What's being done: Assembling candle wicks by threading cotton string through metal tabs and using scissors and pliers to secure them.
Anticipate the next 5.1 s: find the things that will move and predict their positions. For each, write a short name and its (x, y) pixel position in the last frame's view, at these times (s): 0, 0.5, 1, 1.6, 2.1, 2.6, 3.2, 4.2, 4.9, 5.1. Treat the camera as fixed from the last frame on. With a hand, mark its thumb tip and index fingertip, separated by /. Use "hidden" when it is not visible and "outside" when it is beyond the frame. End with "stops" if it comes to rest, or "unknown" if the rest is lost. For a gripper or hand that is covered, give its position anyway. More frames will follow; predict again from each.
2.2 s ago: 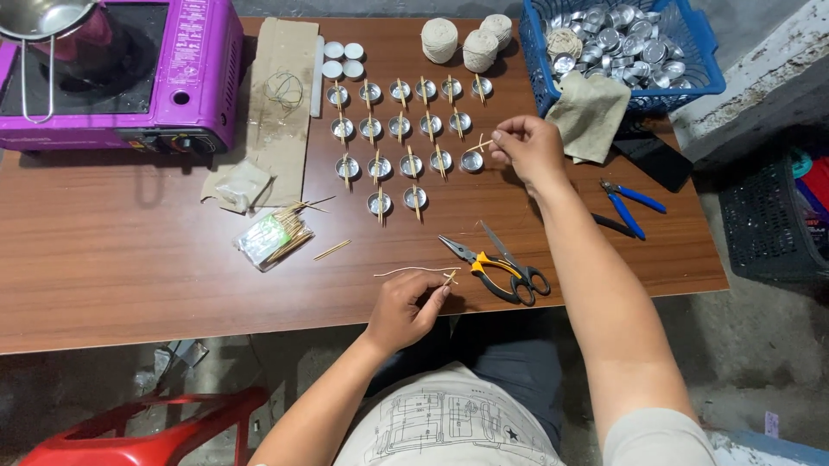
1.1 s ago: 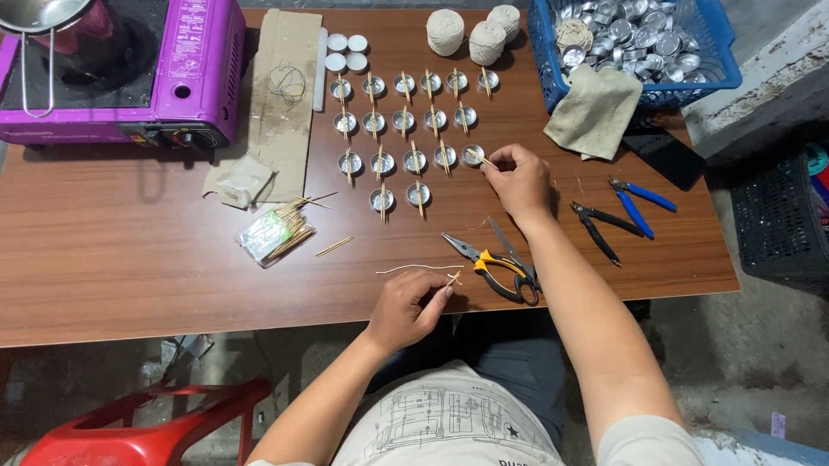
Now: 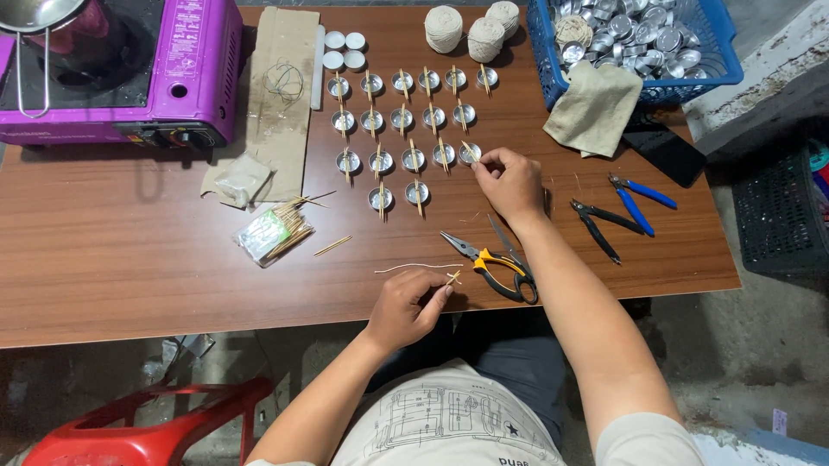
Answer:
toothpick wick holder with wick: (453, 278) (453, 280) (451, 278) (457, 274) (457, 273) (455, 275) (456, 276) (457, 279) (447, 241) (447, 238)
aluminium tealight cup: hidden hidden hidden hidden hidden hidden (601, 41) (496, 113) stops
left hand: (449, 288)/(451, 286) (449, 288)/(452, 285) (449, 286)/(453, 284) (453, 288)/(456, 285) (454, 287)/(454, 284) (453, 288)/(455, 285) (452, 289)/(452, 286) (453, 291)/(455, 287) (454, 255)/(457, 254) (455, 254)/(461, 253)
right hand: (478, 168)/(481, 164) (475, 174)/(479, 168) (480, 170)/(485, 167) (582, 69)/(588, 49) (578, 72)/(591, 70) (564, 77)/(587, 68) (599, 62)/(607, 27) (493, 130)/(503, 105) (449, 266)/(445, 260) (456, 263)/(455, 267)

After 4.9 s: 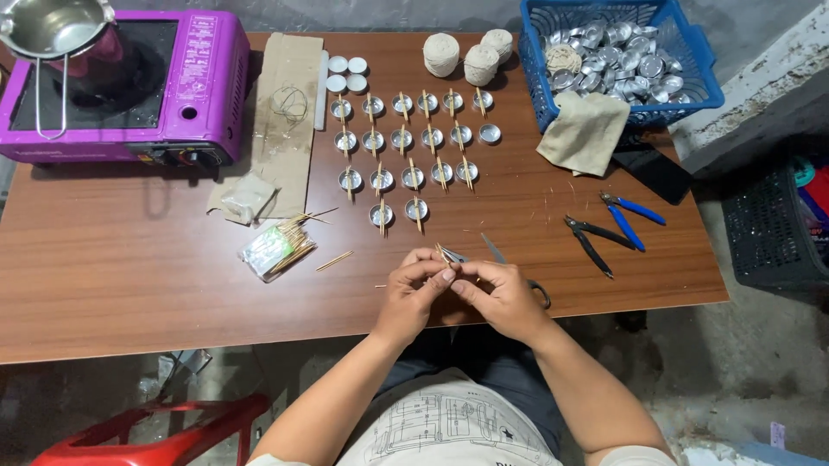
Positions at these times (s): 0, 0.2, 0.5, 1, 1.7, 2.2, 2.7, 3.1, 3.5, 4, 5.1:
toothpick wick holder with wick: (446, 258) (445, 255) (485, 153) (491, 137) stops
pair of toothpicks: (334, 260) (334, 260) (334, 260) (334, 260) (339, 260) (355, 260) (416, 267) (414, 270) (412, 268) (414, 271) (415, 276)
white cotton wick string: (382, 286) (382, 286) (382, 286) (382, 286) (410, 301) (416, 318) (453, 306) (432, 310) (424, 319) (436, 312) (442, 296)
left hand: (452, 271)/(455, 269) (453, 270)/(459, 269) (437, 277)/(433, 261) (353, 294)/(354, 291) (332, 274)/(327, 260) (349, 270)/(341, 270) (410, 275)/(416, 274) (406, 277)/(412, 276) (405, 278)/(410, 276) (411, 278)/(409, 266) (410, 283)/(411, 281)
right hand: (448, 282)/(444, 276) (454, 278)/(453, 283) (490, 170)/(490, 180) (493, 148)/(493, 154) (430, 295)/(424, 281) (419, 283)/(433, 290) (458, 247)/(452, 246) (441, 253)/(434, 253) (426, 271)/(420, 272) (431, 278)/(420, 272) (430, 289)/(422, 286)

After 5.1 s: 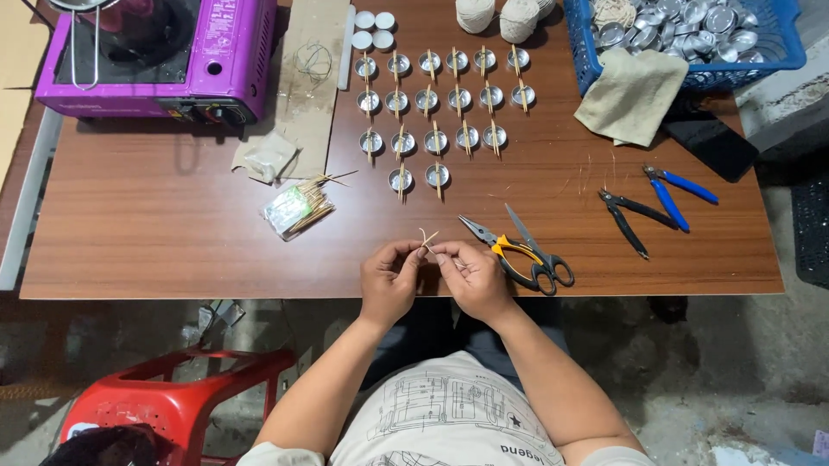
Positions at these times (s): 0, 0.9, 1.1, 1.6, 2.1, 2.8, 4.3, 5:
pair of toothpicks: (427, 241) (418, 237) (427, 240) (438, 250) stops
white cotton wick string: (431, 250) (428, 255) (439, 255) (435, 259) (439, 258) (439, 266) (441, 270) (443, 273)
left hand: (422, 248)/(423, 246) (414, 246)/(413, 244) (419, 246)/(420, 243) (428, 258)/(434, 251) (438, 260)/(435, 253) (440, 263)/(439, 257) stops
right hand: (441, 254)/(433, 251) (438, 258)/(431, 254) (438, 253)/(437, 234) (438, 250)/(433, 245) stops

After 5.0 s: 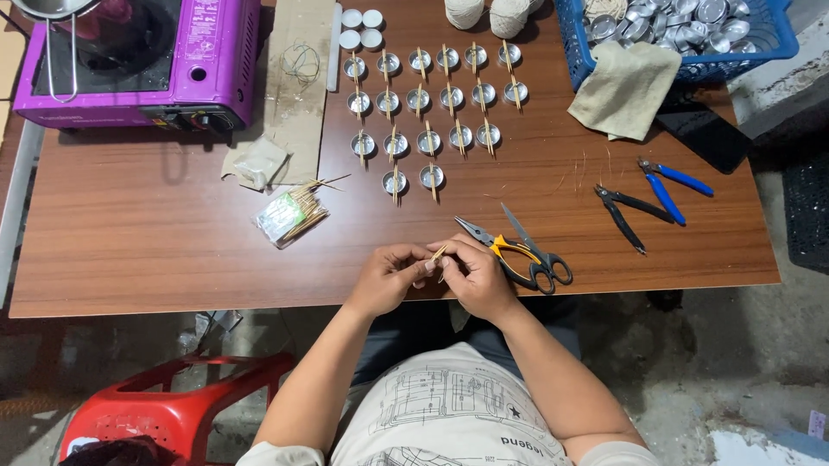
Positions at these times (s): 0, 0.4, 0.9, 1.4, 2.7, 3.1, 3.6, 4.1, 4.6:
pair of toothpicks: (437, 256) (435, 252) (439, 259) (435, 261) (425, 247) (422, 244) (420, 242) (420, 246) (413, 248)
white cotton wick string: (440, 274) (436, 260) (441, 269) (438, 270) (438, 258) (438, 257) (436, 254) (434, 255) (422, 257)
black-handled scissors: (535, 250) (535, 250) (535, 250) (535, 250) (534, 249) (549, 247) (557, 248) (559, 268) (459, 308)
left hand: (433, 263)/(438, 259) (429, 262)/(434, 259) (441, 264)/(444, 259) (432, 263)/(437, 257) (421, 256)/(426, 254) (417, 254)/(421, 251) (418, 251)/(419, 247) (417, 253)/(413, 251) (412, 256)/(409, 254)
right hand: (445, 256)/(429, 248) (443, 252)/(433, 238) (444, 249)/(436, 250) (438, 251)/(434, 251) (552, 275)/(548, 250) (563, 267)/(561, 248) (572, 281)/(578, 253) (562, 291)/(552, 256) (471, 348)/(441, 316)

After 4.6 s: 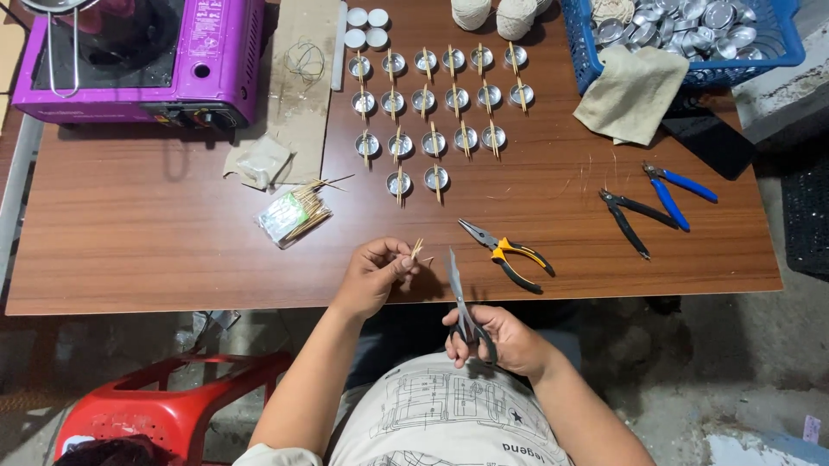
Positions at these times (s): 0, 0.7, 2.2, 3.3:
right hand: (474, 352)/(444, 319) (473, 334)/(436, 324) (473, 330)/(435, 320) (485, 331)/(441, 325)

